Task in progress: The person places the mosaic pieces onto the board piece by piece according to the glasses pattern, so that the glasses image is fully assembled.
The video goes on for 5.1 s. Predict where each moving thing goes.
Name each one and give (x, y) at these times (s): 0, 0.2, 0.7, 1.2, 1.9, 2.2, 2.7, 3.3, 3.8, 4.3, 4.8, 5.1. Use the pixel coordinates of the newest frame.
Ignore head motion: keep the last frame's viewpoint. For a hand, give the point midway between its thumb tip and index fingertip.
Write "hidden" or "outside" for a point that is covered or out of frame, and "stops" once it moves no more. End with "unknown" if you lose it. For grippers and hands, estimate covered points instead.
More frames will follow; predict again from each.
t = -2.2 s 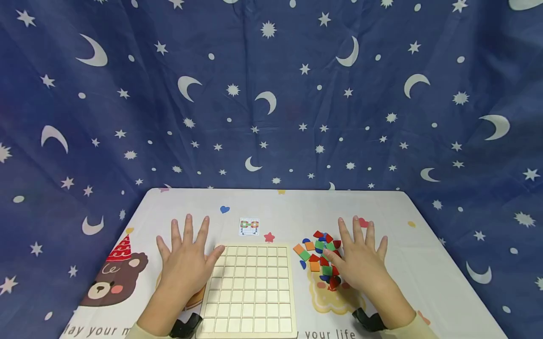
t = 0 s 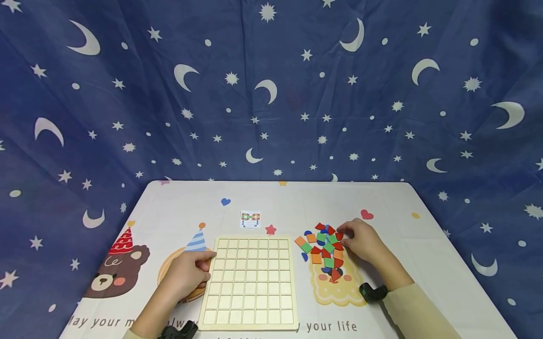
red quarter-circle mosaic piece: (339, 235) (340, 236) (342, 237) (342, 235) (334, 233) (328, 233) (306, 234) (280, 237) (267, 239) (262, 252) stops
right hand: (338, 237) (337, 238) (338, 239) (337, 236) (337, 234) (328, 234) (307, 235) (279, 237) (268, 239) (262, 250) stops

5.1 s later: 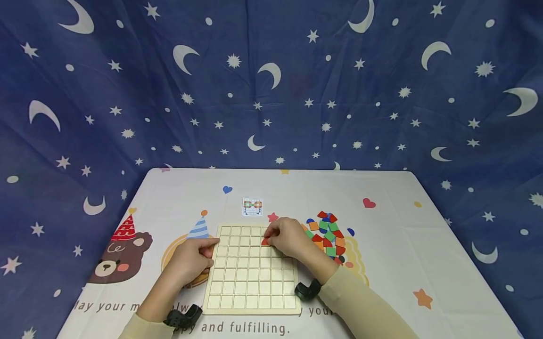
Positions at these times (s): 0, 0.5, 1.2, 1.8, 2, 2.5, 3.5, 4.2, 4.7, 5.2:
orange square mosaic piece: (340, 242) (340, 242) (340, 242) (340, 242) (340, 242) (340, 242) (339, 244) (337, 244) (326, 239) (297, 236)
right hand: (265, 241) (265, 242) (278, 234) (316, 236) (327, 237) (337, 239) (338, 245) (335, 243) (324, 236) (296, 233)

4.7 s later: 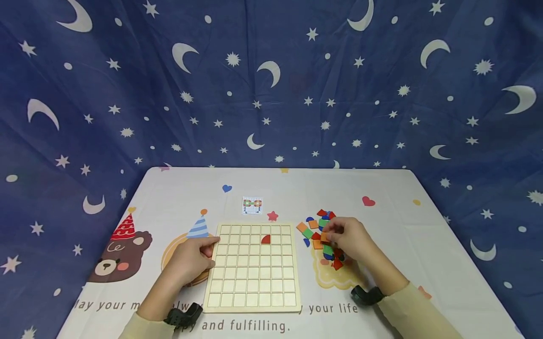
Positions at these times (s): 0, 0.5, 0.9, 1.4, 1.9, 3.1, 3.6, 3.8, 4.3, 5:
orange square mosaic piece: (326, 237) (297, 234) (278, 238) stops
right hand: (324, 234) (295, 232) (277, 235) (274, 237) (278, 238) (318, 238) (315, 237) stops

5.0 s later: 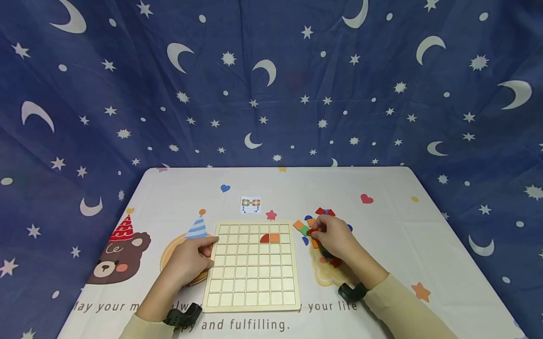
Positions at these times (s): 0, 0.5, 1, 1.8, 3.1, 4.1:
red quarter-circle mosaic piece: (311, 233) (310, 229) (304, 229) (287, 235) stops
right hand: (312, 233) (309, 228) (303, 226) (284, 232) (288, 233) (315, 242)

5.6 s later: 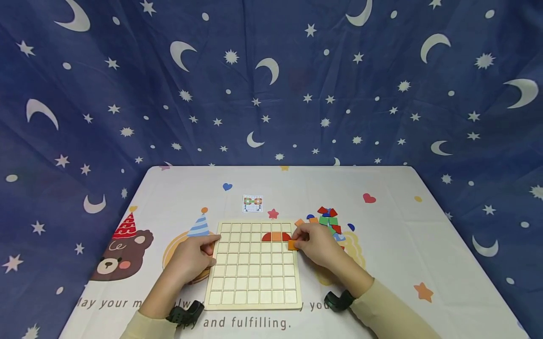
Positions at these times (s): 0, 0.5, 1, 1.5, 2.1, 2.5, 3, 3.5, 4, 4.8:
red quarter-circle mosaic piece: hidden hidden hidden hidden hidden (327, 238) (327, 237) (327, 237) (325, 238) (305, 245)
right hand: (293, 243) (287, 244) (286, 246) (290, 244) (319, 234) (329, 238) (322, 237) (323, 238) (322, 237) (308, 242)

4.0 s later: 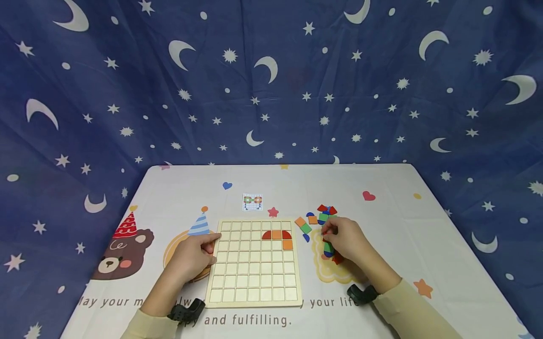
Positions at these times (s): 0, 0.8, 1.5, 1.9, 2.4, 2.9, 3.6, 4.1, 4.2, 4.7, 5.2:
red quarter-circle mosaic piece: (325, 236) (305, 243) (288, 253) stops
right hand: (322, 235) (308, 240) (290, 251) (288, 253) (303, 239) (326, 241) (345, 241) (326, 227) (320, 224) (314, 220) (313, 221)

